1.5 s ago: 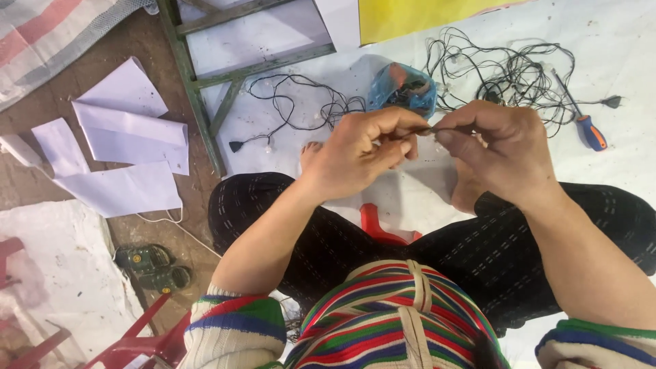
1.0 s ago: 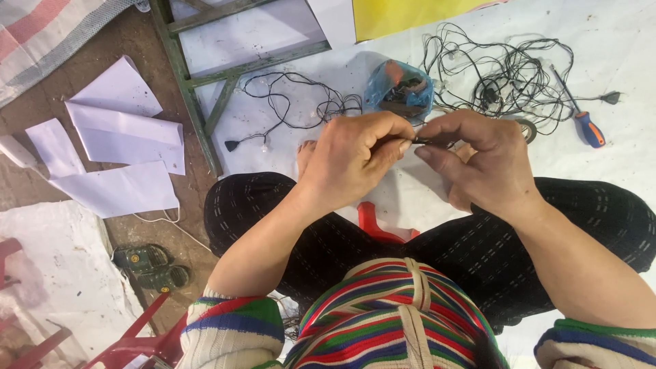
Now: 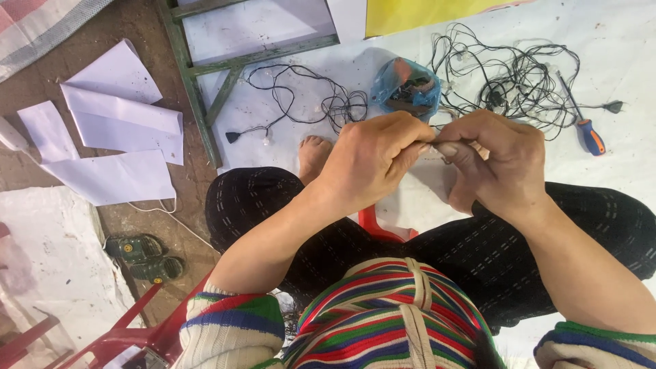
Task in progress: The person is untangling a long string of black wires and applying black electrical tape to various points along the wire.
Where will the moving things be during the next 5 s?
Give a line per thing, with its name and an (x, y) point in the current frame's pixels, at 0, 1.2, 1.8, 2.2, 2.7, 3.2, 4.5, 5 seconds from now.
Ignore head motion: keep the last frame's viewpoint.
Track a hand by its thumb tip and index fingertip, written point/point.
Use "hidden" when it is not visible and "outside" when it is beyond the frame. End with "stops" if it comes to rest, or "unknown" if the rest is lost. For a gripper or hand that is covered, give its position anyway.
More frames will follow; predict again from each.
black wire string with small bulbs: (432, 145) (437, 138) (423, 126) (443, 126) (453, 106) (453, 114) (324, 146) (373, 113)
black electrical tape roll: (534, 139) (534, 139) (534, 139) hidden hidden hidden (502, 117) outside
left hand: (423, 142)/(429, 141) (430, 137)/(435, 143) (419, 119)/(424, 132) (429, 125)/(428, 127) (431, 140)/(432, 134) (429, 139)/(440, 127) (316, 151)/(324, 145) (369, 115)/(376, 112)
right hand: (442, 142)/(445, 142) (443, 136)/(444, 133) (434, 136)/(428, 120) (471, 120)/(462, 114) (516, 104)/(502, 97) (496, 102)/(491, 82) (510, 124)/(528, 119) outside

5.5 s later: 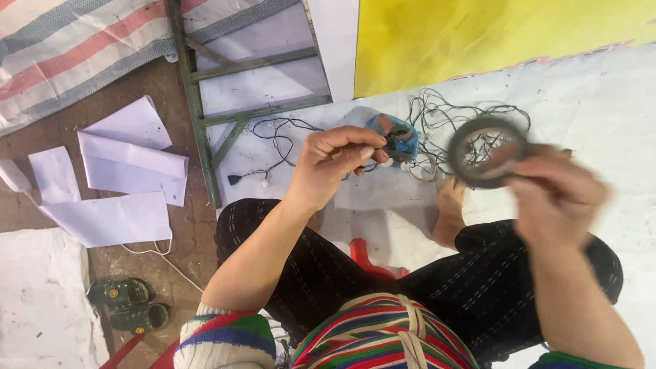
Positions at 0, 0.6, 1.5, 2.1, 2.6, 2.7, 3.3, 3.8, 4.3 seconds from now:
black wire string with small bulbs: (377, 152) (367, 156) (374, 154) (381, 133) (379, 165) (381, 167) (377, 175) (385, 178) (382, 160)
black electrical tape roll: (488, 152) (403, 166) (403, 166) (401, 203) (390, 183) (388, 185) (391, 197) (400, 192) (392, 183)
left hand: (371, 149)/(382, 143) (400, 157)/(407, 132) (405, 155)/(411, 134) (372, 130)/(384, 116) (369, 164)/(379, 149) (370, 168)/(378, 154) (370, 168)/(378, 160) (384, 184)/(388, 177) (378, 165)/(386, 161)
right hand: (513, 185)/(516, 169) (429, 188)/(429, 161) (432, 192)/(433, 192) (417, 206)/(415, 204) (401, 191)/(398, 191) (399, 190)/(396, 187) (388, 201)/(388, 197) (401, 192)/(403, 190) (396, 196)/(399, 195)

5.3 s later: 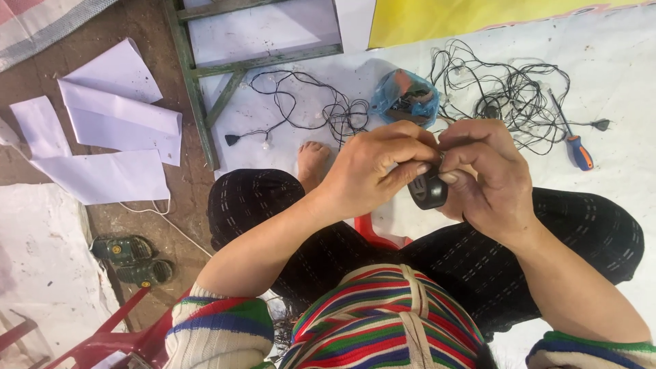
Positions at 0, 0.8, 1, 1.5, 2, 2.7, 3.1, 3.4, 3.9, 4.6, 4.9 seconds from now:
black wire string with small bulbs: (435, 162) (426, 160) (422, 161) (416, 147) (418, 139) (408, 152) (406, 161) (397, 160) (390, 156) (318, 165) (349, 166)
black electrical tape roll: (427, 188) (425, 193) (420, 192) (405, 167) (406, 159) (413, 169) (415, 168) (407, 185) (396, 195) (397, 209) (393, 211)
left hand: (426, 160)/(437, 161) (422, 172)/(433, 171) (419, 171)/(425, 172) (405, 150)/(419, 150) (407, 144)/(419, 137) (400, 155)/(413, 149) (399, 164)/(412, 159) (385, 161)/(399, 161) (381, 156)/(395, 147) (292, 176)/(294, 178) (340, 172)/(353, 167)
right hand: (442, 167)/(444, 167) (432, 167)/(435, 164) (426, 163)/(429, 161) (447, 148)/(458, 126) (407, 167)/(423, 148) (406, 180)/(427, 151) (407, 185)/(426, 158) (409, 197)/(422, 173) (407, 201)/(409, 169) (405, 215)/(401, 180) (399, 220)/(396, 182)

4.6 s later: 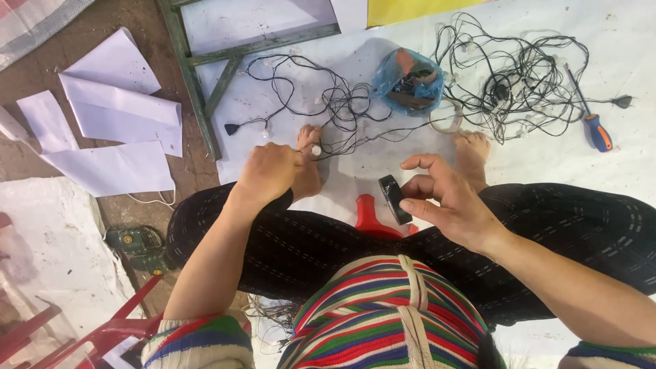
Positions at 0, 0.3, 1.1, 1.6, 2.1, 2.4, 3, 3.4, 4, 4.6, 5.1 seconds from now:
black wire string with small bulbs: (316, 154) (345, 155) (383, 168) (384, 168) (376, 178) (379, 179) (385, 181) (388, 182) (387, 192) (385, 183) (384, 176)
black electrical tape roll: (395, 200) (390, 202) (390, 193) (391, 191) (381, 185) (380, 193) (379, 174) stops
left hand: (289, 167)/(292, 168) (335, 162)/(349, 156) (360, 179)/(388, 167) (362, 176)/(390, 170) (371, 190)/(380, 180) (373, 186)/(378, 182) (374, 177)/(378, 189) (369, 184)/(379, 195) (362, 186)/(383, 197) (371, 180)/(373, 178) (372, 175)/(374, 175)
right hand: (403, 206)/(399, 169) (396, 211)/(393, 171) (395, 205)/(402, 155) (397, 202)/(401, 158) (388, 199)/(388, 164) (380, 203)/(377, 172) (389, 182)/(391, 170) (389, 186)/(393, 174) (387, 192)/(392, 188) (386, 188)/(389, 179) (385, 183)/(389, 175)

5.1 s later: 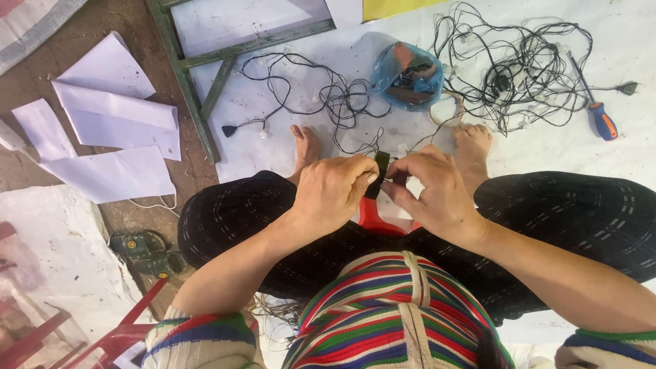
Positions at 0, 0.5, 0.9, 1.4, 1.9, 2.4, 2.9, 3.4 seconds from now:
black wire string with small bulbs: (383, 177) (384, 178) (386, 173) (388, 173) (385, 168) (393, 167) (395, 166) (393, 157)
black electrical tape roll: (377, 174) (383, 171) (381, 170) (384, 171) (385, 170) (390, 164) (386, 164) (391, 157)
left hand: (371, 177)/(373, 177) (377, 173)/(379, 174) (376, 172)/(379, 173) (377, 173)/(380, 174) (377, 169)/(384, 146) (377, 166)/(376, 174) (375, 163)/(372, 171) (371, 160)/(382, 166)
right hand: (384, 185)/(388, 176) (383, 185)/(395, 180) (386, 179)/(396, 169) (385, 174)/(393, 171) (390, 169)/(397, 168) (393, 171)/(397, 169) (400, 170)/(402, 145) (394, 154)/(401, 125)

